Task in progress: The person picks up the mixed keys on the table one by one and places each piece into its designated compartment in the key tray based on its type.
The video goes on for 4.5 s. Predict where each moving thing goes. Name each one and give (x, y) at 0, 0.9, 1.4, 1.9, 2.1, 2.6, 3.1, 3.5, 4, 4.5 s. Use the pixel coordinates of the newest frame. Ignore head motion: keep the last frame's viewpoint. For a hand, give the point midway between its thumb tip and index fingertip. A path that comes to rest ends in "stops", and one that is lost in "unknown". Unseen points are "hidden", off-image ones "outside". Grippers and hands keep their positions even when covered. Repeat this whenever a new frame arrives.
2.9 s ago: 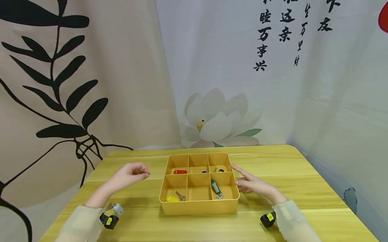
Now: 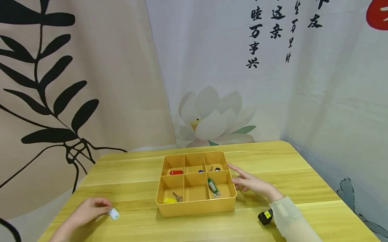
key with white tag: (113, 213) (113, 212) (113, 203) (112, 200) (111, 199) (111, 200) (111, 198) (114, 196) (115, 194) (118, 188)
left hand: (109, 207) (108, 206) (108, 198) (107, 192) (107, 192) (106, 192) (107, 190) (109, 188) (110, 186) (113, 180)

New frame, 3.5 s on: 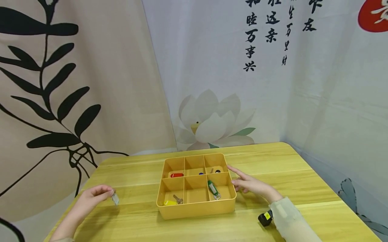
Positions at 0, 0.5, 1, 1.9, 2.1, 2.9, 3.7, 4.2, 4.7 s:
key with white tag: (115, 198) (117, 196) (119, 190) (124, 183) (125, 182) (127, 178) (130, 166) (131, 165) (133, 164)
left hand: (111, 191) (112, 188) (115, 182) (120, 176) (120, 175) (123, 172) (126, 160) (127, 158) (129, 157)
right hand: (226, 173) (226, 173) (226, 173) (226, 173) (226, 173) (226, 173) (220, 168) stops

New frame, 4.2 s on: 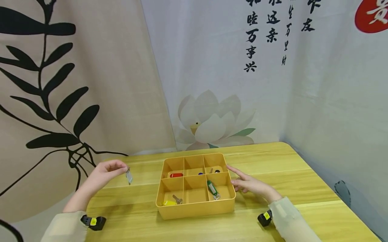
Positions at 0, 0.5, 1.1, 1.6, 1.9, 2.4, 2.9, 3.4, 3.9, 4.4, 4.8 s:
key with white tag: (129, 176) (131, 175) (136, 171) (140, 171) (142, 170) (147, 168) (149, 169) (152, 169) (158, 171) (161, 173) (165, 173)
left hand: (124, 169) (127, 168) (132, 164) (136, 163) (138, 163) (142, 161) (144, 161) (148, 162) (154, 163) (157, 166) (161, 166)

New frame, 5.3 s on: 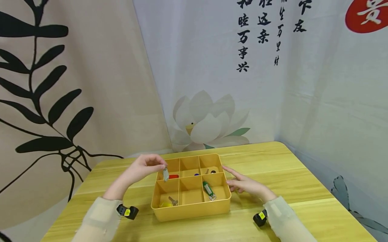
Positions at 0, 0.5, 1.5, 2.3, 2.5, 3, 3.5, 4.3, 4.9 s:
key with white tag: (166, 174) (173, 174) (182, 177) (186, 178) (187, 178) (187, 179) (188, 179) (189, 182) (195, 199)
left hand: (162, 167) (168, 167) (180, 170) (183, 171) (183, 171) (184, 173) (184, 172) (185, 177) (184, 176)

